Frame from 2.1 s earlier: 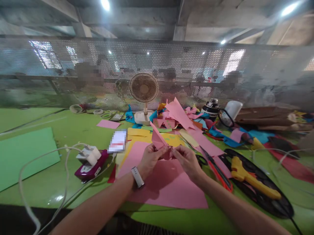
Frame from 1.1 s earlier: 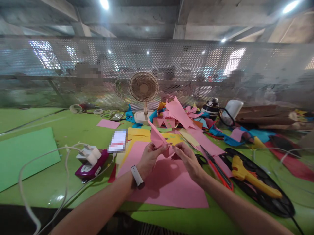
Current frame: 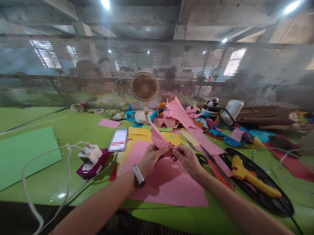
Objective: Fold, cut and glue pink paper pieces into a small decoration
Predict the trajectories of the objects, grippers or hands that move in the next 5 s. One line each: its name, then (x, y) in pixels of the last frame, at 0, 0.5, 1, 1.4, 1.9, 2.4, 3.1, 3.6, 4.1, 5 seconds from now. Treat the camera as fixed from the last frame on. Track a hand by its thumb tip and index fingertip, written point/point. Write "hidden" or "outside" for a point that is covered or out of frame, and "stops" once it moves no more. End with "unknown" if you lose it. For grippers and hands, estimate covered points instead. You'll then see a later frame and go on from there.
small folded pink paper piece: (160, 140) (158, 141) (158, 142) (159, 141) (164, 139) (175, 149) (167, 139) (165, 144) (169, 147) (168, 141)
left hand: (170, 147)/(172, 147) (169, 145)/(169, 150) (168, 144)/(168, 151) (170, 146)/(169, 152) (175, 152)/(175, 158) (178, 171)/(178, 174) (165, 140)/(172, 146) (162, 138)/(163, 141) (168, 144)/(163, 153) (169, 145)/(170, 147)
right hand: (172, 149)/(173, 156) (171, 151)/(169, 158) (168, 153)/(171, 159) (174, 151)/(174, 158) (176, 147)/(179, 155) (181, 144)/(183, 154) (178, 145)/(174, 154) (172, 153)/(170, 164) (173, 159)/(164, 158) (172, 153)/(171, 158)

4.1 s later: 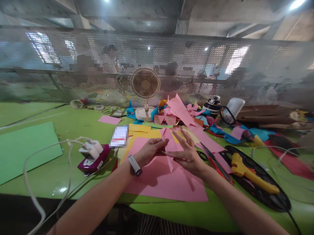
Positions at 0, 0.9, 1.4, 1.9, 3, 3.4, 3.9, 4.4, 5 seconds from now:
small folded pink paper piece: (170, 143) (168, 138) (170, 138) (170, 138) (170, 138) (170, 138) (167, 135) stops
left hand: (169, 140)/(164, 149) (169, 141)/(170, 143) (170, 141)/(172, 146) (172, 146)/(173, 147) (173, 146)/(174, 147) (173, 145)/(172, 150) (169, 139)/(170, 137) stops
right hand: (173, 155)/(165, 154) (172, 149)/(172, 154) (174, 150)/(173, 155) (174, 149)/(175, 156) (174, 149)/(176, 157) (174, 149)/(174, 155) (180, 143)/(180, 141) (173, 146)/(170, 149) (173, 145)/(172, 150)

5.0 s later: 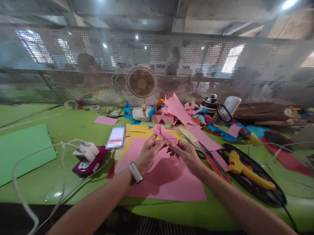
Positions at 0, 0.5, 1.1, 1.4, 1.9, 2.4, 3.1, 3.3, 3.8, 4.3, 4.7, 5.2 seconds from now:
small folded pink paper piece: (165, 135) (165, 136) (166, 135) (166, 135) (168, 137) (169, 142) (166, 146) (167, 146) (170, 162) (174, 162) (173, 161) (175, 160)
left hand: (166, 140)/(167, 135) (167, 141)/(167, 131) (172, 146)/(173, 153) (171, 147)/(173, 153) (170, 150)/(169, 154) (161, 142)/(162, 143) (166, 141)/(163, 138) (167, 144)/(166, 143) (168, 156)/(171, 153) (169, 173)/(176, 170) (169, 175)/(175, 172) (176, 176)/(177, 170)
right hand: (171, 145)/(170, 150) (175, 144)/(175, 153) (174, 143)/(177, 153) (173, 146)/(175, 152) (176, 144)/(174, 153) (179, 140)/(180, 145) (175, 149)/(170, 143) (174, 149)/(169, 148) (180, 162)/(175, 165) (178, 165)/(177, 165) (177, 160)/(175, 162) (178, 158)/(178, 160)

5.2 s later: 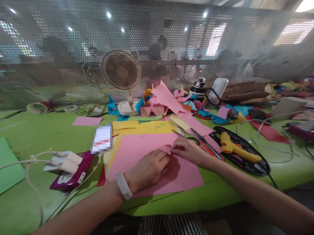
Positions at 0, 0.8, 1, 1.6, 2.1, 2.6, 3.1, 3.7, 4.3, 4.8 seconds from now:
right hand: (172, 151)/(173, 152) (172, 150)/(174, 151) (172, 150)/(174, 151) (174, 148)/(175, 150) stops

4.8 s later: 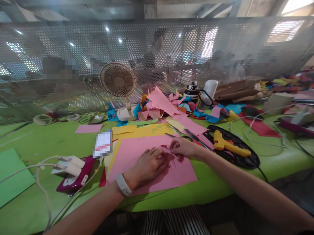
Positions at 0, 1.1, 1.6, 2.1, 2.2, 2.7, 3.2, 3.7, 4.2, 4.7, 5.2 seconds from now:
left hand: (168, 165)/(165, 164) (170, 155)/(162, 158) (170, 155)/(161, 160) (164, 166)/(169, 157) (164, 166)/(168, 158) (159, 163)/(167, 153) (164, 166)/(169, 166) (164, 163)/(168, 164) stops
right hand: (171, 153)/(171, 149) (170, 153)/(171, 149) (170, 153)/(171, 150) (172, 165)/(173, 154) (172, 165)/(173, 155) (171, 159)/(170, 154) (171, 157)/(171, 157) (172, 156)/(174, 155) (172, 155)/(174, 155) (172, 156)/(173, 158) (176, 160)/(173, 163)

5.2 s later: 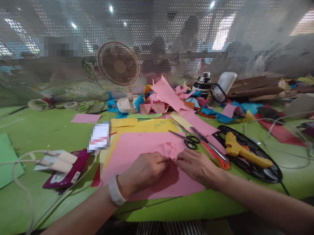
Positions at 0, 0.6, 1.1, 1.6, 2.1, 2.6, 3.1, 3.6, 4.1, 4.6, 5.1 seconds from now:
left hand: (168, 167)/(170, 168) (167, 168)/(170, 169) (167, 168)/(169, 167) (166, 167)/(170, 163) (175, 173)/(175, 161) (176, 176)/(176, 162) (176, 177)/(172, 165) (175, 178)/(173, 164) (175, 158)/(163, 157) (168, 159)/(165, 155) (161, 141)/(159, 142)
right hand: (181, 164)/(177, 166) (179, 159)/(179, 163) (181, 167)/(180, 167) (182, 168)/(181, 167) (181, 171)/(181, 168) (181, 154)/(188, 164) (182, 162)/(186, 170) (180, 161)/(185, 169) (178, 160)/(184, 168) (177, 162)/(183, 168) (176, 154)/(178, 153)

